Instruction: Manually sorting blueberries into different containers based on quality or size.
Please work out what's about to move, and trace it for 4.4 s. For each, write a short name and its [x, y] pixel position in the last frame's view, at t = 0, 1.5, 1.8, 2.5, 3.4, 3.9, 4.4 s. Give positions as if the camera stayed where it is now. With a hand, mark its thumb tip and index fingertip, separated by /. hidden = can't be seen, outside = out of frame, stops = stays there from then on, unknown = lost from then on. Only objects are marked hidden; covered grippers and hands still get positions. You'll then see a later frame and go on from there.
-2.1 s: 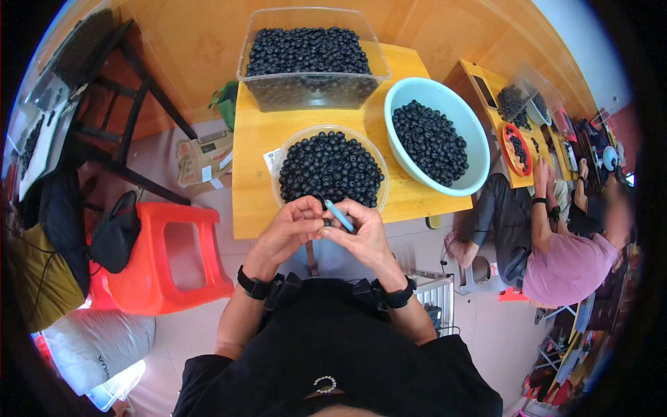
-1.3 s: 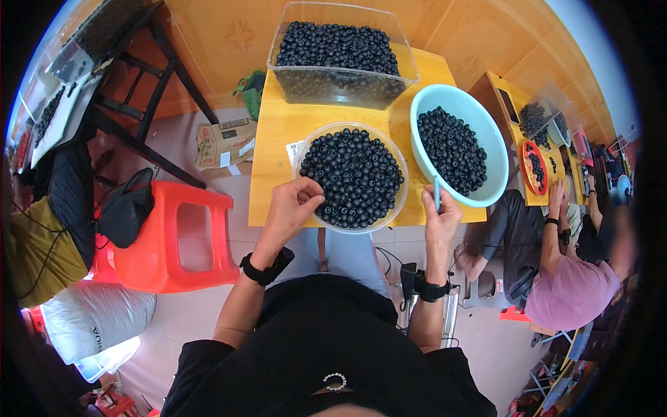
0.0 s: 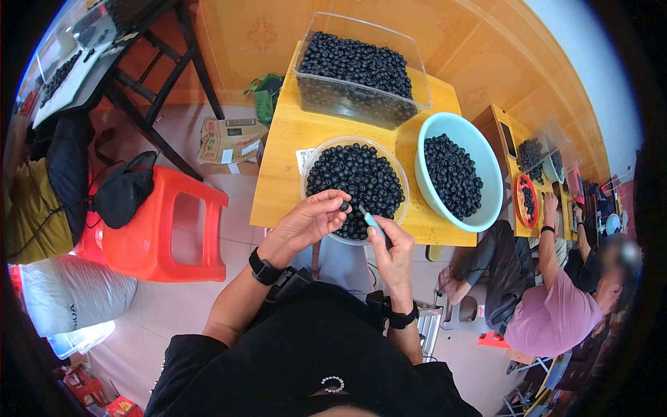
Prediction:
small knife with light blue handle: [372, 222] [382, 218] [362, 222] [431, 210] [409, 221] [370, 225] [359, 226]
dark round berry: [344, 205] [346, 217] [348, 226] hidden hidden hidden hidden
left hand: [337, 200]/[346, 197] [338, 210]/[343, 206] [344, 220]/[344, 213] [339, 217]/[340, 207] [338, 212]/[341, 203] [338, 204]/[344, 196] [339, 210]/[344, 204]
right hand: [371, 228]/[372, 219] [369, 225]/[374, 212] [345, 231]/[348, 220] [413, 214]/[418, 206] [400, 225]/[403, 220] [369, 229]/[370, 223] [357, 229]/[358, 223]

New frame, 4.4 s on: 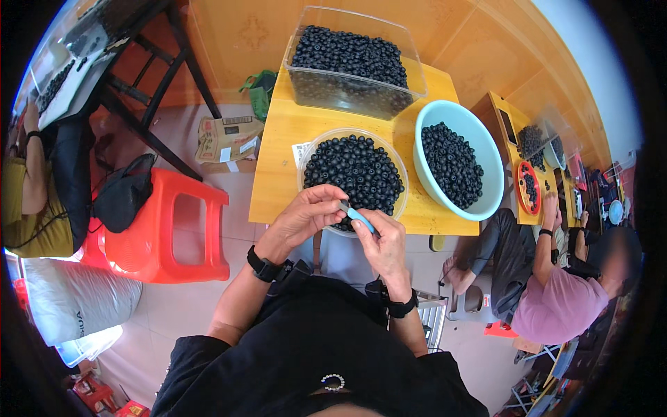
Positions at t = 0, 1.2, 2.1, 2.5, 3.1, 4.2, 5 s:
small knife with light blue handle: [357, 218] [381, 201] [356, 219] [480, 185] [405, 203] stops
dark round berry: [343, 205] [341, 214] [343, 226] hidden hidden hidden hidden
left hand: [337, 203]/[342, 197] [333, 213]/[337, 208] [337, 222]/[338, 214] [318, 199]/[315, 196] [307, 195]/[302, 176] [297, 195]/[293, 179] [286, 162]/[287, 159]
right hand: [355, 221]/[356, 215] [380, 206]/[384, 199] [341, 232]/[341, 223] [460, 185]/[475, 171] [396, 210]/[406, 196] [397, 212]/[401, 197] [396, 212]/[399, 197]

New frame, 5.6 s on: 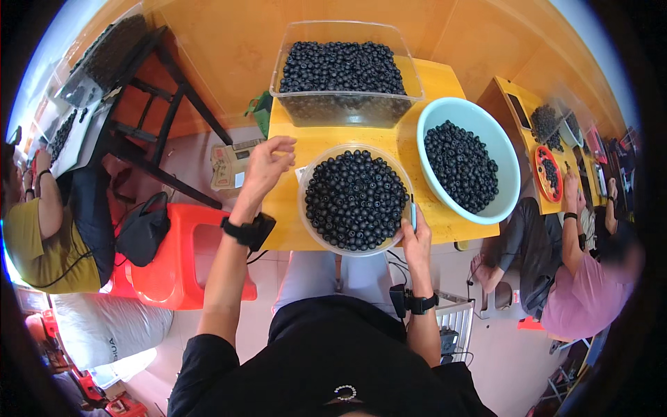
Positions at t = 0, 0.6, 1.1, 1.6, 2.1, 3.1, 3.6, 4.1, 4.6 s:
small knife with light blue handle: [414, 214] [418, 212] [427, 220] [402, 216] [366, 235] [397, 214] [370, 237] [376, 242] [398, 231]
dark round berry: hidden hidden hidden [342, 210] [355, 221] [351, 241] [351, 227] [357, 251] hidden
left hand: [289, 157]/[293, 142] [328, 220]/[330, 206] [348, 210]/[352, 204] [335, 209]/[340, 200] [344, 218]/[352, 211] [341, 236]/[350, 231] [340, 226]/[347, 218] [354, 251]/[355, 239] [354, 241]/[355, 232]
right hand: [404, 221]/[410, 207] [408, 216]/[408, 205] [415, 224]/[414, 215] [403, 228]/[403, 212] [371, 242]/[368, 226] [399, 220]/[399, 208] [371, 245]/[370, 226] [357, 254]/[357, 247] [384, 241]/[388, 232]

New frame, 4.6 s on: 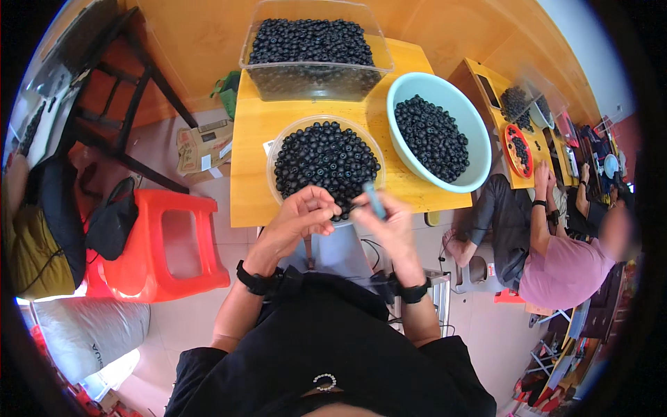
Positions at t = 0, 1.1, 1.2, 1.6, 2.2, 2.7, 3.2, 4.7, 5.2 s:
small knife with light blue handle: [373, 199] [391, 195] [389, 195] [357, 196] [340, 205] [370, 179] [359, 197] [393, 188] [385, 192]
dark round berry: hidden [334, 185] [333, 183] [328, 188] [327, 195] [324, 211] [328, 200] hidden hidden
left hand: [329, 212]/[329, 202] [332, 191]/[332, 181] [331, 190]/[331, 179] [318, 184]/[326, 178] [317, 192]/[322, 187] [315, 206]/[320, 202] [317, 196]/[321, 190] [323, 204]/[328, 196] [329, 202]/[330, 195]
right hand: [360, 210]/[363, 201] [382, 197]/[384, 190] [381, 197]/[383, 190] [356, 202]/[356, 192] [341, 213]/[343, 200] [371, 185]/[375, 177] [340, 207]/[342, 190] [385, 191]/[387, 183] [377, 195]/[379, 190]

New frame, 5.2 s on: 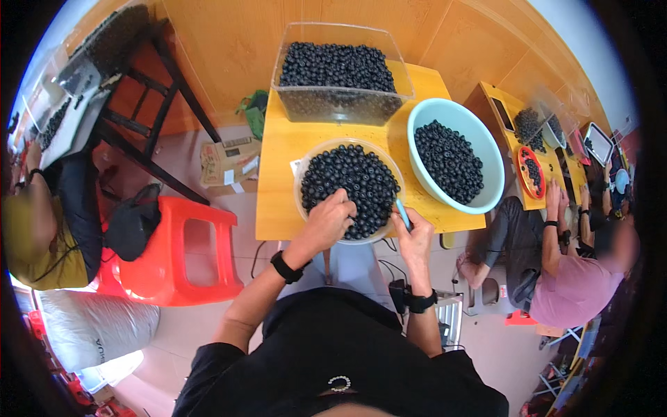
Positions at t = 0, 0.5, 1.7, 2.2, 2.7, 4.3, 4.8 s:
small knife with light blue handle: [402, 213] [388, 210] [360, 218] [374, 198] [371, 215] hidden hidden
dark round berry: hidden [337, 196] [345, 206] [342, 224] [348, 217] hidden hidden
left hand: [349, 221]/[351, 215] [331, 190]/[341, 186] [336, 203]/[340, 196] [335, 216]/[338, 211] [342, 215]/[342, 207] [285, 97]/outside unknown
right hand: [395, 216]/[397, 211] [384, 215]/[385, 211] [359, 225]/[362, 213] [376, 209]/[380, 202] [355, 228]/[359, 210] [423, 184]/[426, 171] [421, 218]/[427, 203]

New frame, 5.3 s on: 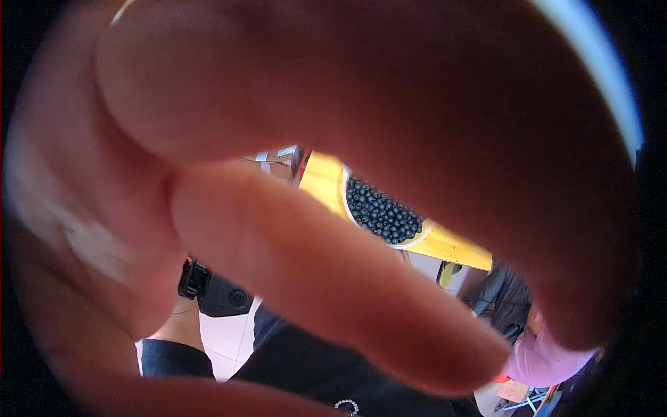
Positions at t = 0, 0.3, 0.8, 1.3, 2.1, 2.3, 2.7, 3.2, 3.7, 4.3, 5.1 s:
small knife with light blue handle: hidden [389, 247] [375, 284] [416, 249] [430, 230] [440, 221] [410, 216] [401, 218] [401, 218] [417, 213] [398, 222]
dark round berry: hidden hidden hidden hidden hidden [381, 198] [389, 199] [391, 205] [390, 205] [389, 213] [387, 210]
right hand: [392, 260]/[393, 248] [388, 250]/[389, 246] [381, 286]/[376, 268] [413, 254]/[414, 239] [423, 228]/[423, 218] [428, 219]/[429, 210] [411, 222]/[408, 213] [403, 225]/[405, 213] [404, 224]/[404, 213] [420, 219]/[420, 212] [398, 229]/[401, 215]

